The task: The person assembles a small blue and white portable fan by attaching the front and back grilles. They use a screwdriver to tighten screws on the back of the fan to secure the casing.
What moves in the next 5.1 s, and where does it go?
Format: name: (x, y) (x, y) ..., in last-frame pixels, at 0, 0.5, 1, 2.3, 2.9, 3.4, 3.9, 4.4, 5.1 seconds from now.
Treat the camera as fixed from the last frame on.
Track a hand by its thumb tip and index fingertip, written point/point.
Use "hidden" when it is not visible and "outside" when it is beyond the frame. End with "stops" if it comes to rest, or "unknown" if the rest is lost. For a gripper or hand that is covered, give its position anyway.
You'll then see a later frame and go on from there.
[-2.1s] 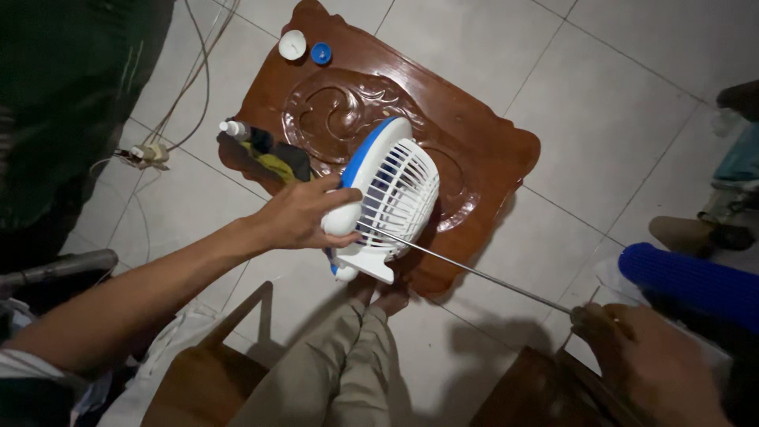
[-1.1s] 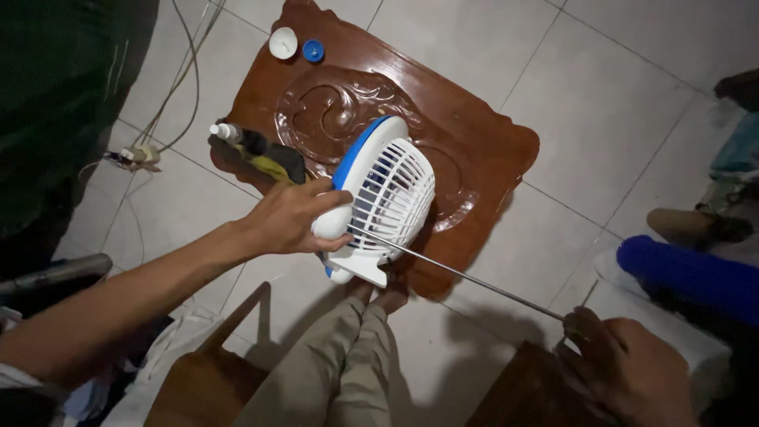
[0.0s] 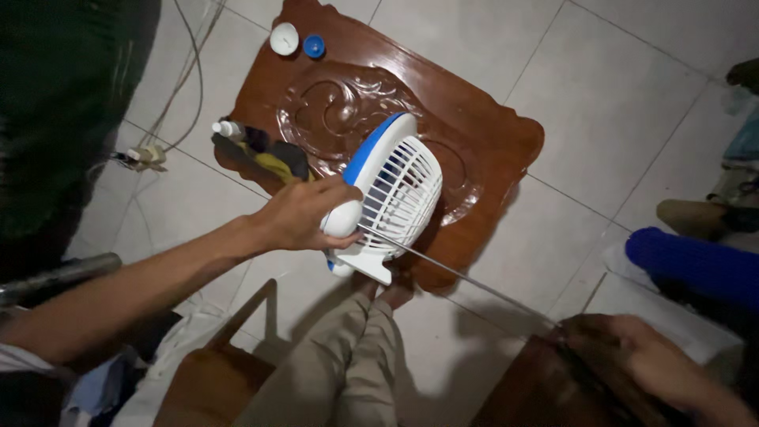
long green-handled screwdriver: (489, 291) (498, 288) (484, 301) (467, 258) (466, 261) (471, 270) (490, 273) (484, 287) (488, 302)
left hand: (353, 238)/(355, 198) (351, 239)/(352, 199) (347, 241)/(352, 203) (344, 219)/(349, 183) (344, 222)/(352, 183) (347, 226)/(352, 188) (360, 230)/(364, 191) (356, 239)/(366, 198) (364, 254)/(372, 194)
right hand: (568, 346)/(563, 324) (607, 354)/(607, 320) (582, 351)/(560, 350) (549, 316)/(557, 298) (556, 317)/(562, 297) (558, 300)/(544, 316) (577, 327)/(580, 311) (578, 319)/(561, 322) (562, 356)/(557, 340)

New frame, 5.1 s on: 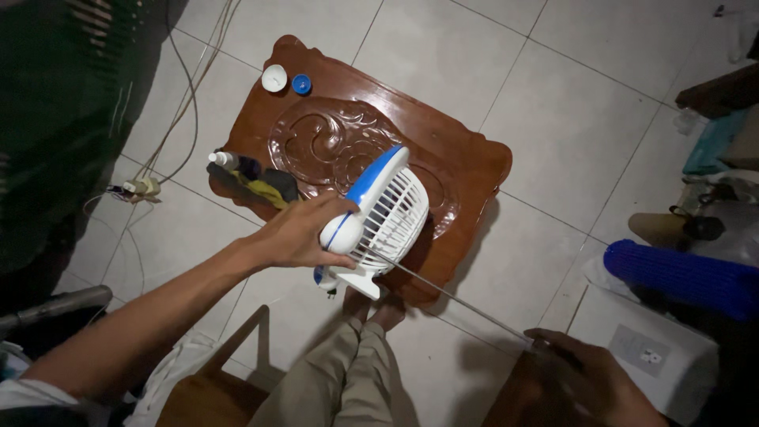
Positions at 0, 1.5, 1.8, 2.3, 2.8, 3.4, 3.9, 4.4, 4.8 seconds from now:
blue and white cartoon fan: (377, 219) (400, 222) (394, 219) (381, 232) (392, 246) (404, 242) (389, 225) (330, 188) (339, 192)
long green-handled screwdriver: (472, 310) (495, 321) (493, 313) (493, 231) (465, 234) (481, 242) (485, 218) (440, 156) (440, 159)
left hand: (350, 266)/(356, 208) (394, 282)/(402, 238) (386, 269)/(391, 218) (390, 301)/(396, 252) (419, 327)/(426, 284) (353, 236)/(364, 246) (337, 227)/(340, 223) (282, 205)/(274, 200) (285, 210)/(281, 206)
right hand: (543, 358)/(539, 343) (536, 357)/(541, 349) (547, 361)/(549, 357) (472, 259)/(455, 262) (439, 283)/(442, 292) (443, 284)/(454, 285) (465, 274)/(460, 270) (442, 209)/(415, 211) (438, 227)/(439, 217)

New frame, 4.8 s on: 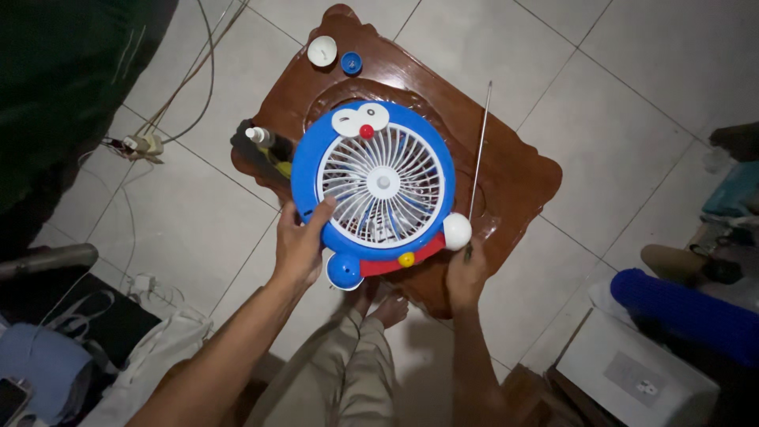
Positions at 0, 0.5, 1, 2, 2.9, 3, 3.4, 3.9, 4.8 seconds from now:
blue and white cartoon fan: (376, 190) (382, 197) (376, 206) (389, 197) (376, 165) (371, 169) (385, 162) (375, 158) (373, 150)
long green-handled screwdriver: (478, 173) (478, 185) (470, 188) (470, 167) stops
white plastic dome cap: (321, 51) (321, 51) (321, 51) (321, 51) (321, 51) (321, 51) (326, 48) (326, 20) (377, 262)
left hand: (328, 202)/(320, 195) (337, 207)/(330, 205) (334, 218)/(335, 219) (349, 212)/(359, 221) (333, 189)/(329, 182) (333, 186)/(330, 179) (344, 188)/(342, 177) (326, 182)/(335, 175) (328, 201)/(344, 209)
right hand: (464, 241)/(465, 231) (450, 240)/(460, 229) (463, 236)/(474, 230) (443, 239)/(448, 212) (396, 158)/(402, 155) (359, 108)/(368, 101) (320, 64)/(326, 18) (311, 29)/(325, 3) (395, 281)/(378, 255)

